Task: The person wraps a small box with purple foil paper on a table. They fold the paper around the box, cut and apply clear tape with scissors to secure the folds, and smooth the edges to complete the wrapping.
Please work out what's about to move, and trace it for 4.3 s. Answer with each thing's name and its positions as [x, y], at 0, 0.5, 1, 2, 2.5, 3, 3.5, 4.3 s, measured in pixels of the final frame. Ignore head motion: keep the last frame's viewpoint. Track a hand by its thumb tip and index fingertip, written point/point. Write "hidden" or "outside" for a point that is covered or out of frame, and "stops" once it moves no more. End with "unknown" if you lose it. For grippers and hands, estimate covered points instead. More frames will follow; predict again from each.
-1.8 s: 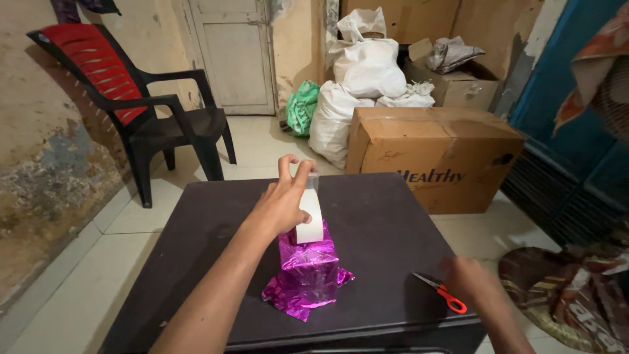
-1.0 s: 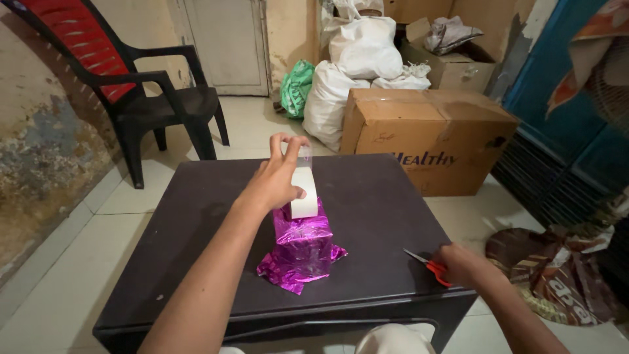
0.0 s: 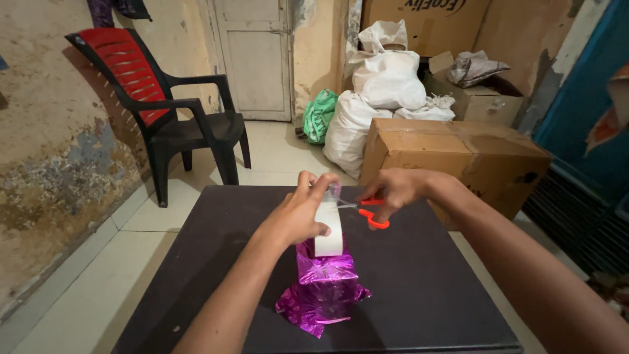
roll of clear tape: [327, 229] [336, 236] [336, 236] [335, 236] [337, 237] [336, 239] [340, 241] [338, 235]
orange-handled scissors: [367, 210] [365, 210] [369, 210] [400, 209] [417, 278] [422, 283] stops
left hand: [328, 234]/[336, 178] [335, 238]/[347, 186] [334, 239]/[346, 187] [334, 237]/[343, 188] [336, 239]/[343, 188] [335, 240]/[341, 188] [337, 221]/[340, 188] [309, 193]/[297, 170]
right hand: [379, 226]/[359, 207] [380, 226]/[356, 208] [382, 224]/[360, 209] [412, 218]/[398, 206] [429, 283]/[430, 284] [350, 229]/[356, 206] [338, 223]/[335, 215] [333, 223]/[347, 194]

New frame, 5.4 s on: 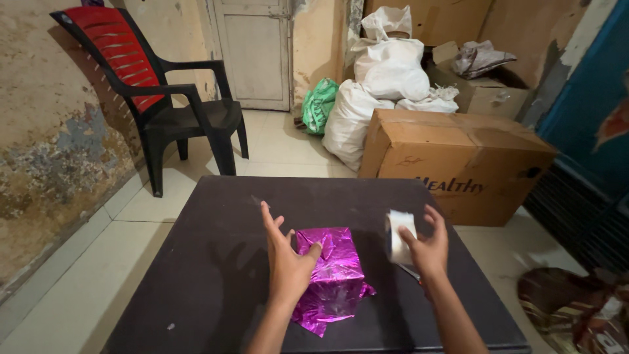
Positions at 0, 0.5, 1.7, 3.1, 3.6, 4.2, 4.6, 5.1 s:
roll of clear tape: [400, 238] [392, 246] [360, 227] stops
strip of clear tape: [258, 201] [269, 195] hidden [331, 189] [332, 195] [332, 192] [346, 187] [346, 189]
left hand: [319, 242]/[261, 202] [319, 242]/[268, 201] [315, 244]/[277, 205] [312, 257]/[308, 225] [314, 258]/[317, 244] [337, 287]/[322, 252] [339, 283]/[320, 250] [340, 280]/[322, 253]
right hand: [400, 229]/[428, 206] [403, 229]/[424, 214] [332, 183]/[355, 144] [325, 255]/[323, 243] [331, 259]/[327, 249] [334, 261]/[331, 253] [336, 254]/[333, 241] [340, 254]/[333, 227]

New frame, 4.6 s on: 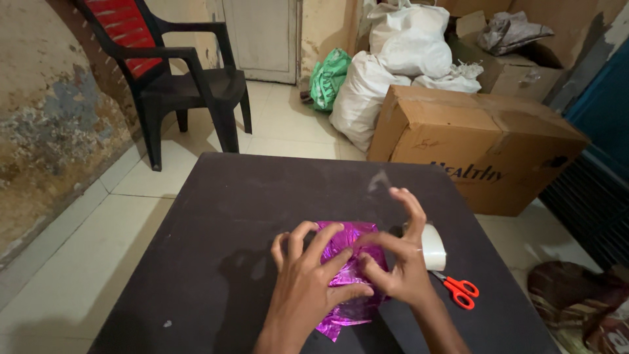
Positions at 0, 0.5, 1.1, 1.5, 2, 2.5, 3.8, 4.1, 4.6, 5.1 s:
strip of clear tape: [379, 181] [378, 182] [354, 182] [338, 182] [353, 194] [355, 193] [352, 206] [350, 204] [350, 211] [365, 200]
left hand: [370, 296]/[346, 254] [370, 291]/[348, 256] [368, 293]/[347, 258] [367, 291]/[344, 252] [372, 290]/[326, 238] [366, 291]/[333, 231] [364, 289]/[326, 238] [366, 287]/[328, 237] [353, 285]/[341, 246] [363, 286]/[341, 246]
right hand: [365, 259]/[362, 243] [368, 257]/[361, 226] [366, 259]/[357, 234] [355, 262]/[347, 248] [355, 246]/[356, 240] [354, 245]/[354, 237] [353, 252]/[351, 242] [353, 254]/[350, 242] [351, 261]/[352, 250] [367, 248]/[360, 237]

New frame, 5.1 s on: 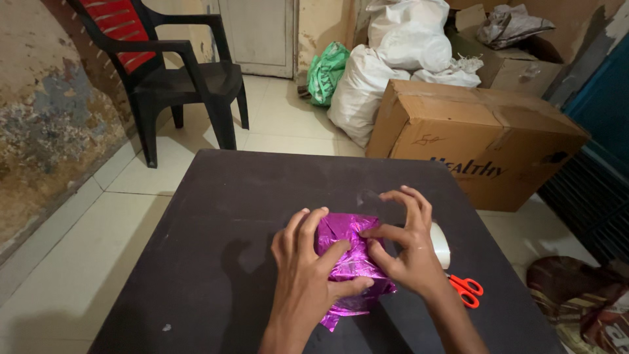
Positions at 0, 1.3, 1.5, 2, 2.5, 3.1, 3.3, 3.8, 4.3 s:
strip of clear tape: [370, 198] [346, 227] [346, 228] hidden hidden hidden hidden hidden hidden
left hand: [369, 286]/[346, 245] [370, 280]/[351, 246] [370, 282]/[351, 249] [368, 280]/[345, 255] [369, 280]/[345, 260] [366, 285]/[338, 240] [366, 285]/[316, 230] [360, 281]/[309, 226] [314, 248]/[305, 233]
right hand: [372, 247]/[364, 236] [358, 233]/[371, 212] [357, 233]/[375, 212] [353, 236]/[376, 212] [350, 237]/[373, 220] [351, 244]/[377, 207] [346, 242]/[378, 207] [356, 248]/[352, 239] [387, 235]/[388, 228]

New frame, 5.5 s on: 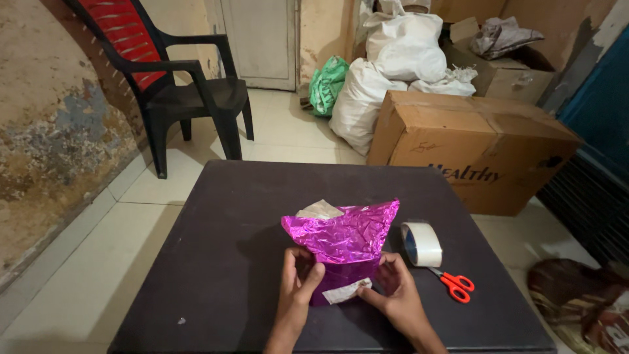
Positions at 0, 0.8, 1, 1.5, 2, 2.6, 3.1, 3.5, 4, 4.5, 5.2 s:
box wrapped in purple foil: [343, 254] [364, 264] [365, 264] [365, 265] [340, 261] [358, 272] [368, 271] [367, 276] [367, 295] [369, 313] [390, 317]
left hand: [323, 267]/[313, 256] [341, 224]/[338, 215] [347, 225]/[350, 222] [383, 183]/[386, 175] [317, 273]/[311, 244] [302, 243]/[294, 224] [312, 202]/[326, 195] [327, 225]/[338, 201] [364, 238]/[363, 223] [405, 277]/[384, 222] [341, 227]/[350, 198]
right hand: [359, 292]/[373, 263] [421, 256]/[410, 249] [372, 293]/[389, 250] [377, 278]/[380, 252] [383, 259]/[387, 249] [401, 271]/[416, 239] [416, 255]/[413, 242] [431, 266]/[394, 228] [397, 268]/[397, 257] [429, 227]/[427, 214] [441, 240]/[444, 209]

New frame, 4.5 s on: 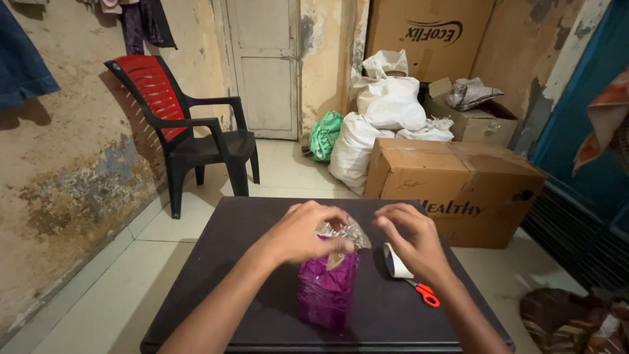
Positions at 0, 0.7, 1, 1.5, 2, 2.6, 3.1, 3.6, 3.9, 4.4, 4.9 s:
box wrapped in purple foil: [329, 275] [344, 279] [341, 277] [341, 272] [335, 266] [325, 269] [325, 268] stops
left hand: [352, 253]/[344, 223] [315, 225]/[320, 206] [323, 218]/[312, 201] [305, 213]/[307, 210] [304, 220]/[296, 215] [314, 229]/[328, 217] [324, 227]/[331, 213] [330, 223]/[333, 188] [327, 218]/[319, 182] [330, 272]/[277, 241] [331, 267]/[294, 226]
right hand: [373, 225]/[374, 218] [385, 236]/[386, 215] [367, 276]/[386, 242] [371, 227]/[368, 209] [375, 209]/[374, 204] [345, 254]/[336, 233] [338, 247]/[339, 235] [336, 239]/[335, 223] [337, 234]/[338, 224] [331, 252]/[332, 225] [350, 269]/[323, 207]

